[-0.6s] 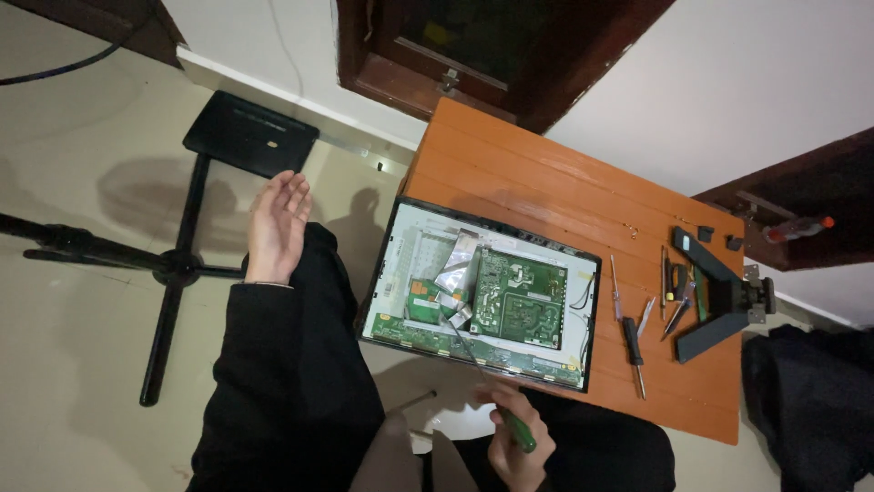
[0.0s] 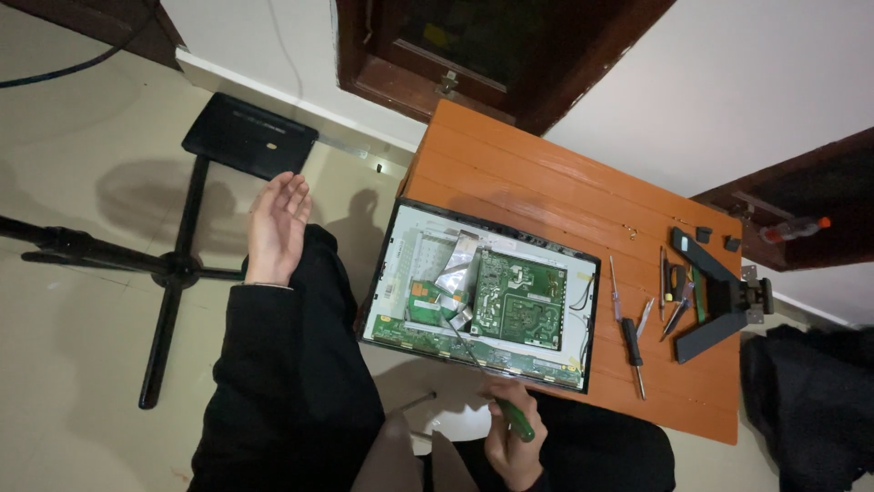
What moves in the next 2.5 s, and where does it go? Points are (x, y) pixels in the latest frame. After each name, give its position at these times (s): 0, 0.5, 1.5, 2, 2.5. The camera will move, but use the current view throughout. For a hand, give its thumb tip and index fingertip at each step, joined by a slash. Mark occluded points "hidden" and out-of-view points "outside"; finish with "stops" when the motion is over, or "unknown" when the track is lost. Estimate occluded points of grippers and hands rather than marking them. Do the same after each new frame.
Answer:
green-handled screwdriver: (500, 398) (499, 403) (497, 364) (508, 365) (514, 381)
right hand: (496, 403)/(493, 388) (494, 403)/(489, 395) (492, 373)/(485, 356) (504, 371)/(493, 354) (508, 389)/(498, 375)

